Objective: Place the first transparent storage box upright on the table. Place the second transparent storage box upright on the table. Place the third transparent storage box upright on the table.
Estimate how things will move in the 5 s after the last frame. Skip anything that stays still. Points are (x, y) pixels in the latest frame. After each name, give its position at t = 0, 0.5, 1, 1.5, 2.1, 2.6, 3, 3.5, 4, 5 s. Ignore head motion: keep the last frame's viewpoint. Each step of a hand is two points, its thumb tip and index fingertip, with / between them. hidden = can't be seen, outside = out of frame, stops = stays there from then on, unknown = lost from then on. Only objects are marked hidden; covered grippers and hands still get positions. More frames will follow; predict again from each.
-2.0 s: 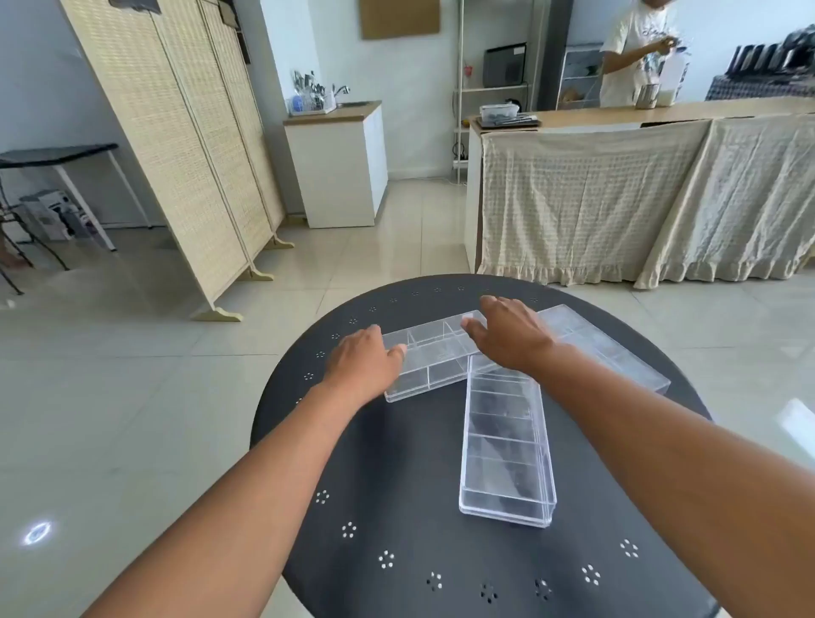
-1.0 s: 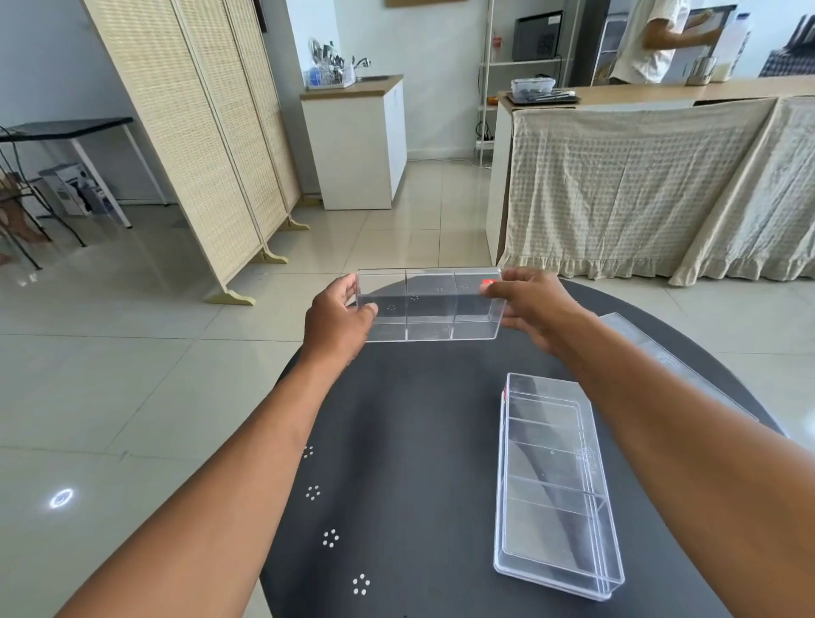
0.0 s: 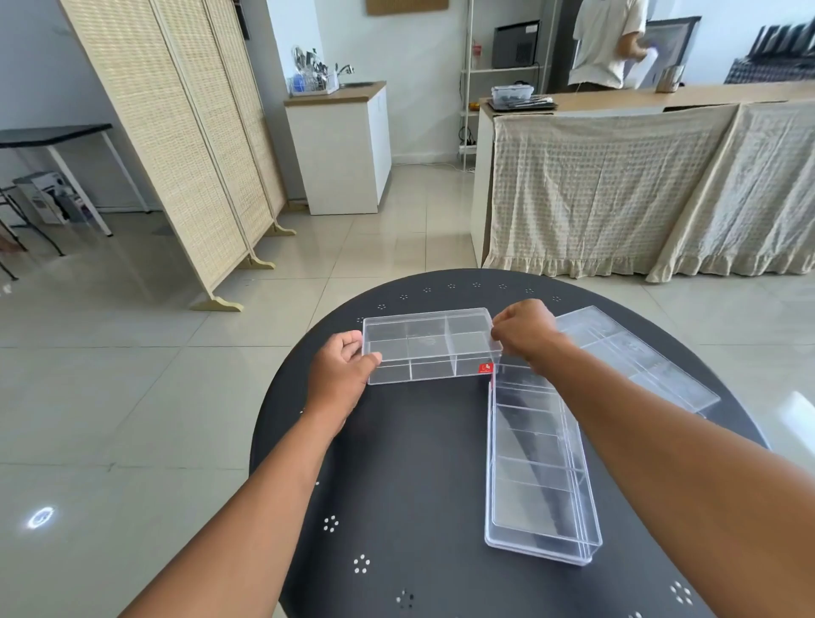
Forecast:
clear plastic compartment box: (539, 456) (529, 470) (506, 476) (493, 427) (472, 437) (467, 443) stops
left hand: (376, 357)/(364, 340) (504, 509)/(466, 502) (436, 459)/(418, 485) (415, 437)/(396, 386) (385, 476)/(385, 424) (442, 438)/(438, 410) (638, 422)/(643, 441) (593, 388)/(591, 390) (591, 369)/(571, 383) (589, 347)/(583, 308)
right hand: (506, 337)/(501, 339) (528, 391)/(549, 393) (552, 436)/(573, 449) (566, 441)/(572, 399) (560, 452)/(549, 420) (631, 400)/(626, 379) (682, 402)/(685, 383) (671, 353)/(694, 329) (657, 352)/(681, 314) (731, 301)/(709, 331)

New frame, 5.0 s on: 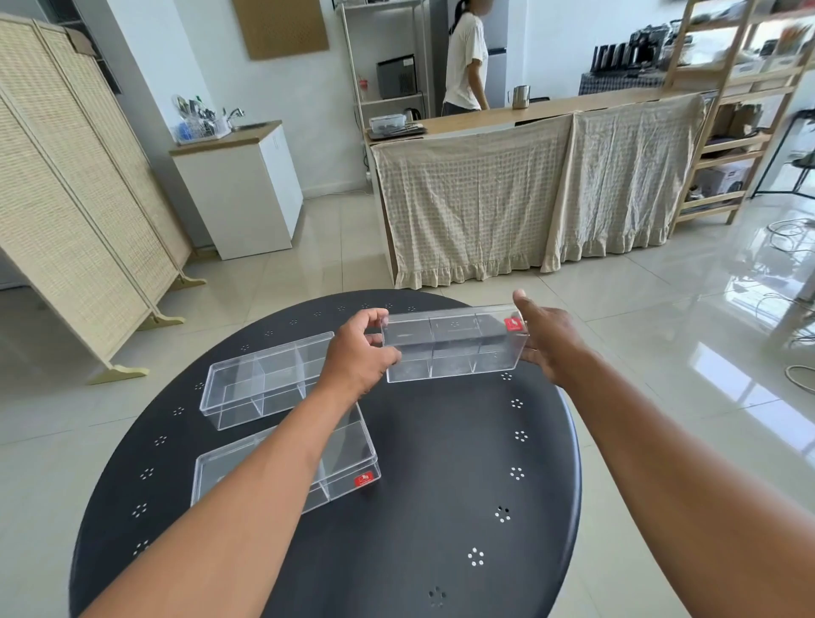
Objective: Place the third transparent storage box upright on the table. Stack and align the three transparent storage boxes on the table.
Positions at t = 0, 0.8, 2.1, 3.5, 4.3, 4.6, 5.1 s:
clear plastic compartment box: (267, 380) (267, 380) (281, 378) (236, 353) stops
clear plastic compartment box: (285, 465) (285, 465) (285, 465) (285, 465) (283, 477) (275, 474) (206, 419)
clear plastic compartment box: (453, 344) (455, 367) stops
left hand: (400, 353)/(392, 319) (386, 381)/(387, 368) (204, 395)/(207, 405) (154, 378)/(158, 389) (196, 496)/(196, 514) (189, 498)/(193, 512) (118, 428)/(126, 440)
right hand: (512, 291)/(506, 319) (520, 363)/(511, 345) (348, 360)/(345, 353) (302, 333)/(308, 342) (372, 426)/(377, 433) (361, 437)/(366, 452) (289, 393)/(305, 412)

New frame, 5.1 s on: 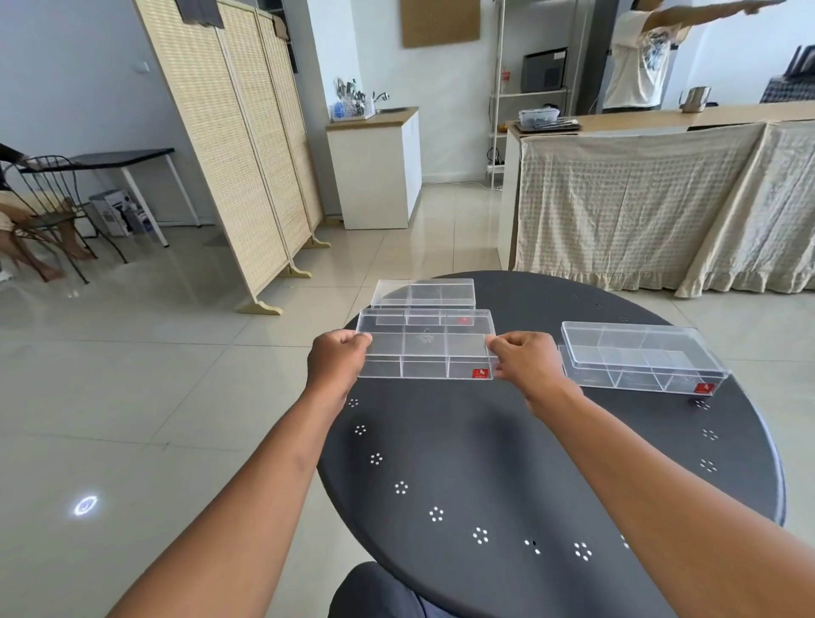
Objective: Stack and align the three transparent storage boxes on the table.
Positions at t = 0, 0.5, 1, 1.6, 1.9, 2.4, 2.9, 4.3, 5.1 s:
clear plastic compartment box: (641, 358) (641, 358) (641, 358) (641, 358) (641, 358) (641, 358) (631, 355) (411, 380) (412, 374)
left hand: (365, 334)/(367, 345) (370, 330)/(373, 337) (371, 327)/(377, 332) (363, 326)/(367, 329) (408, 316)/(413, 308) (570, 332)/(575, 343) (575, 348)/(562, 360) (342, 376)/(342, 379) (348, 364)/(356, 373)
right hand: (491, 340)/(495, 360) (479, 332)/(478, 350) (473, 329)/(476, 348) (472, 323)/(471, 341) (523, 304)/(518, 321) (718, 335)/(718, 347) (708, 352)/(701, 358) (473, 371)/(470, 388) (474, 362)/(472, 378)

